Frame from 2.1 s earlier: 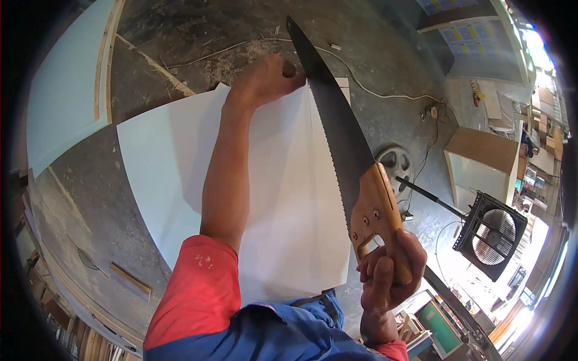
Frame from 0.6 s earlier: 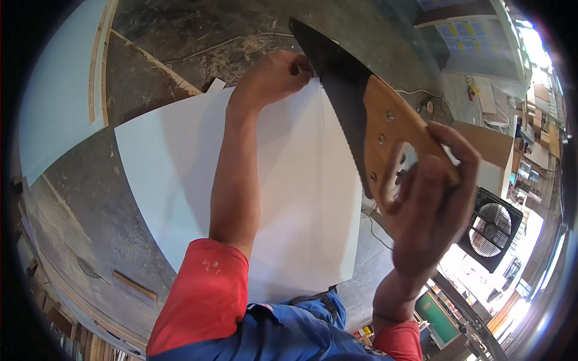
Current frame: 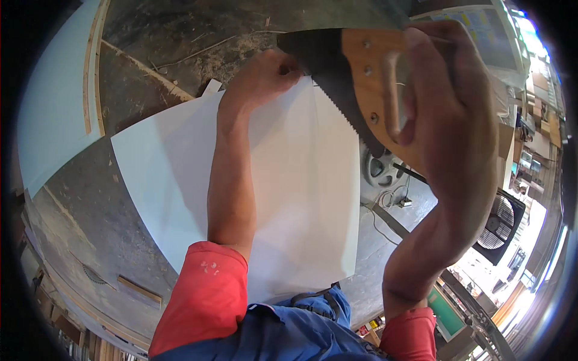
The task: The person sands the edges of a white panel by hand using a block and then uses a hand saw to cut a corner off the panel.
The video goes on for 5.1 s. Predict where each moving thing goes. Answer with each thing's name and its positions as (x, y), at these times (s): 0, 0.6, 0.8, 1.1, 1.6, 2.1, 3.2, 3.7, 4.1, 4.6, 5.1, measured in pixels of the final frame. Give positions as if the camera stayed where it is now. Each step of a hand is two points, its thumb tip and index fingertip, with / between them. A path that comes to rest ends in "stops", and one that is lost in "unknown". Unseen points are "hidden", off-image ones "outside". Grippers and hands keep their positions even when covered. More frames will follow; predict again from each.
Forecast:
hand saw with wooden handle: (350, 79) (395, 113) (324, 73) (339, 89) (351, 142) (333, 81) (353, 75) (396, 84) (402, 76) (332, 59) (327, 66)
right hand: (395, 99)/(415, 52) (391, 103)/(402, 76) (369, 81)/(374, 64) (400, 128)/(409, 108) (398, 212)/(402, 186) (371, 138)/(394, 110) (424, 138)/(427, 49) (440, 81)/(454, 55) (404, 34)/(403, 15) (373, 39)/(377, 19) (387, 58)/(401, 43)

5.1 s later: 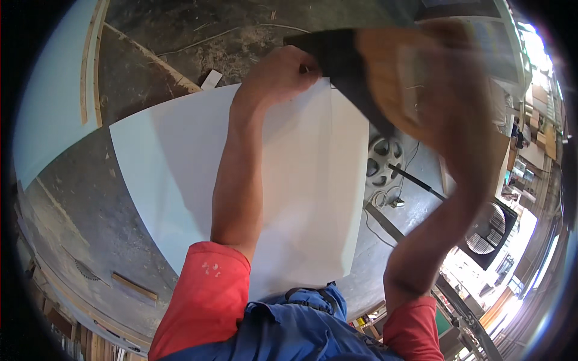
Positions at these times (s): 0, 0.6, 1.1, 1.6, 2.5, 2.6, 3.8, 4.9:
hand saw with wooden handle: (363, 70) (410, 152) (377, 109) (402, 110) (441, 92) (392, 70) (361, 72) (386, 53)
left hand: (320, 72)/(320, 70) (328, 66)/(323, 63) (322, 68)/(319, 65) (324, 66)/(320, 63) (324, 68)/(327, 65) (318, 69)/(321, 67) (320, 73)/(318, 71) (330, 69)/(331, 66)
right hand: (428, 75)/(439, 61) (468, 210)/(483, 193) (402, 153)/(435, 128) (457, 102)/(456, 68) (481, 36)/(470, 7) (451, 23)/(441, 0) (405, 59)/(414, 31) (445, 40)/(435, 9)

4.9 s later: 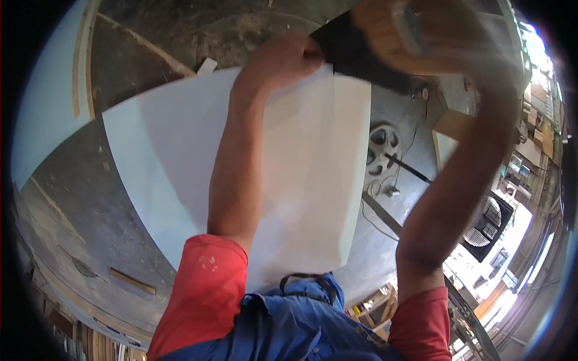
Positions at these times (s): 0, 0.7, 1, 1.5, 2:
hand saw with wooden handle: (366, 43) (389, 56) (340, 49) (376, 48) (507, 143)
left hand: (316, 61)/(318, 58) (316, 62)/(318, 60) (306, 65)/(307, 62) (311, 62)/(307, 61) (309, 47)/(304, 34)
right hand: (423, 28)/outside (407, 12)/outside (371, 6)/outside (409, 40)/(403, 1) (515, 219)/(511, 203)

